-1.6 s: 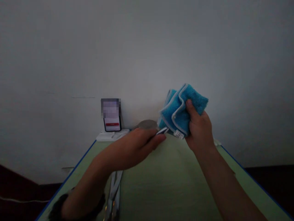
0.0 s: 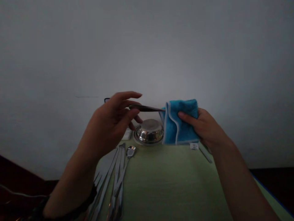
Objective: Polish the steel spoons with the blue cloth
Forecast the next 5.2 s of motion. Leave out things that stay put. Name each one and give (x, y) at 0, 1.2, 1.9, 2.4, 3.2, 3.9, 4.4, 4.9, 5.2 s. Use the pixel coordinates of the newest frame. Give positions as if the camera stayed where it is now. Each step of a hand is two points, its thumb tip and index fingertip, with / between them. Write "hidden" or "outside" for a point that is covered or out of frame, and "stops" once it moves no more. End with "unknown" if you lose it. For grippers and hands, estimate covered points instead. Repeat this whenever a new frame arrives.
blue cloth with white trim: (180, 122) (182, 118) (173, 117) (180, 113) (171, 118) (185, 116) (183, 111) (176, 113) (174, 119)
long steel spoon: (158, 110) (160, 117) (161, 131) (160, 124) (152, 125) (167, 126) (165, 129) (163, 124) (159, 130)
left hand: (140, 113)/(142, 101) (147, 125)/(146, 128) (160, 141)/(157, 151) (162, 127)/(158, 138) (157, 130)/(153, 140) (161, 135)/(153, 138) (163, 139)/(150, 152) (159, 129)/(144, 150) (166, 134)/(152, 151)
right hand: (181, 114)/(177, 114) (180, 110)/(182, 119) (181, 107)/(175, 111) (182, 106)/(178, 110) (174, 108)/(171, 106) (193, 104)/(189, 102) (201, 103)/(190, 99) (194, 101)/(180, 100) unknown

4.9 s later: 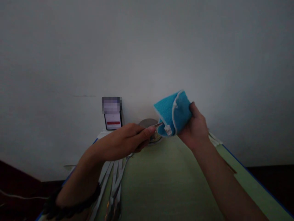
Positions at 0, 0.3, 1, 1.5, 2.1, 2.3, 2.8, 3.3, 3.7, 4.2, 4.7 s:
blue cloth with white trim: (174, 113) (172, 119) (168, 129) (174, 149) (167, 148) (166, 148) (172, 141) (171, 149) stops
long steel spoon: (160, 124) (156, 130) (161, 141) (169, 166) (163, 165) (163, 165) (167, 161) (166, 169) (167, 167) (168, 167) (165, 164)
left hand: (156, 130)/(141, 150) (163, 134)/(150, 151) (163, 146)/(157, 152) (170, 169)/(173, 178) (166, 166)/(168, 174) (166, 167)/(168, 176) (167, 168)/(170, 178) (170, 172)/(171, 182) (169, 170)/(170, 181) (169, 170)/(171, 181) (167, 167)/(169, 178)

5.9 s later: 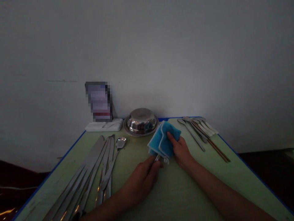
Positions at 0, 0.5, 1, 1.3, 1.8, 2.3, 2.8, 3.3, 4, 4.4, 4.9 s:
blue cloth with white trim: (164, 139) (167, 137) (163, 142) (168, 135) (168, 137) (167, 138) stops
long steel spoon: (158, 157) (162, 155) (161, 151) (164, 155) (160, 152) (162, 158) (163, 156) (163, 158) (161, 157) stops
left hand: (160, 162)/(162, 169) (161, 165)/(164, 177) (159, 161)/(160, 173) (163, 168)/(160, 182) (159, 158)/(159, 169) (162, 165)/(158, 177) (163, 167)/(160, 179) (164, 167)/(160, 179) (159, 166)/(157, 177) (159, 164)/(158, 177) (162, 166)/(158, 180)
right hand: (167, 134)/(164, 135) (170, 132)/(166, 132) (164, 138)/(162, 137) (172, 130)/(169, 130) (170, 132)/(169, 130) (168, 133)/(167, 131) (172, 130)/(168, 131) (169, 132)/(167, 131) (168, 133)/(166, 132) (168, 133)/(166, 132) (172, 133)/(166, 132)

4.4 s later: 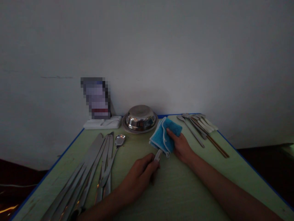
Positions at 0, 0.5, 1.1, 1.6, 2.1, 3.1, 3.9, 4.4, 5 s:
long steel spoon: (159, 153) (159, 154) (158, 156) (151, 153) (158, 148) (161, 149) (161, 148) (162, 151) (158, 151)
left hand: (158, 160)/(157, 174) (161, 163)/(157, 176) (162, 163)/(157, 178) (155, 154)/(152, 169) (156, 154)/(153, 169) (155, 156)/(159, 174) (157, 155)/(159, 166) (157, 161)/(162, 166) (159, 157)/(156, 170)
right hand: (167, 130)/(165, 129) (171, 129)/(165, 129) (167, 132)/(165, 127) (166, 133)/(163, 129) (173, 127)/(168, 130) (175, 124)/(169, 125) (174, 124)/(168, 125) (173, 125)/(168, 125) (168, 129)/(165, 129)

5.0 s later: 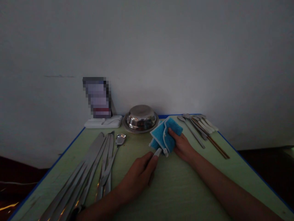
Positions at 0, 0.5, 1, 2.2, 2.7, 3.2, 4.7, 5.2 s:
blue cloth with white trim: (165, 136) (173, 107) (181, 110) (175, 87) (180, 81) (169, 88) (149, 112) (145, 112)
long steel spoon: (158, 151) (146, 126) (144, 106) (143, 100) (165, 117) (151, 111) hidden (128, 88)
left hand: (159, 156)/(156, 169) (145, 134)/(141, 152) (113, 109)/(121, 111) (140, 107)/(135, 118) (148, 150)/(150, 154) (154, 117)/(148, 128) (114, 90)/(118, 97) (118, 86)/(120, 87)
right hand: (169, 128)/(166, 128) (176, 103)/(169, 98) (178, 105)/(173, 103) (179, 73)/(170, 86) (190, 68)/(183, 64) (180, 77)/(173, 77) (151, 105)/(145, 98) (152, 113)/(137, 98)

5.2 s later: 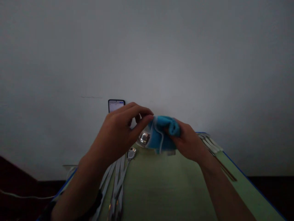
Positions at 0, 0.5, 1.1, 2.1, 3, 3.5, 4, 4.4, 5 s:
blue cloth with white trim: (163, 133) (184, 117) (173, 122) (176, 146) (173, 149) (175, 141) (169, 140) (175, 132) (175, 140)
long steel spoon: (154, 117) (166, 131) (161, 134) (153, 125) (152, 137) (156, 130) (154, 134) (160, 128) (156, 131)
left hand: (152, 118)/(150, 117) (162, 142)/(159, 153) (150, 141)/(147, 147) (137, 118)/(135, 120) (150, 129)/(145, 143) (146, 120)/(146, 131) (150, 128)/(149, 138) (152, 133)/(153, 118) (156, 135)/(153, 125)
right hand: (167, 133)/(158, 123) (187, 113)/(188, 107) (176, 115)/(171, 113) (172, 138)/(176, 145) (169, 142)/(176, 149) (171, 135)/(172, 140) (169, 137)/(168, 138) (172, 126)/(171, 125) (169, 136)/(168, 135)

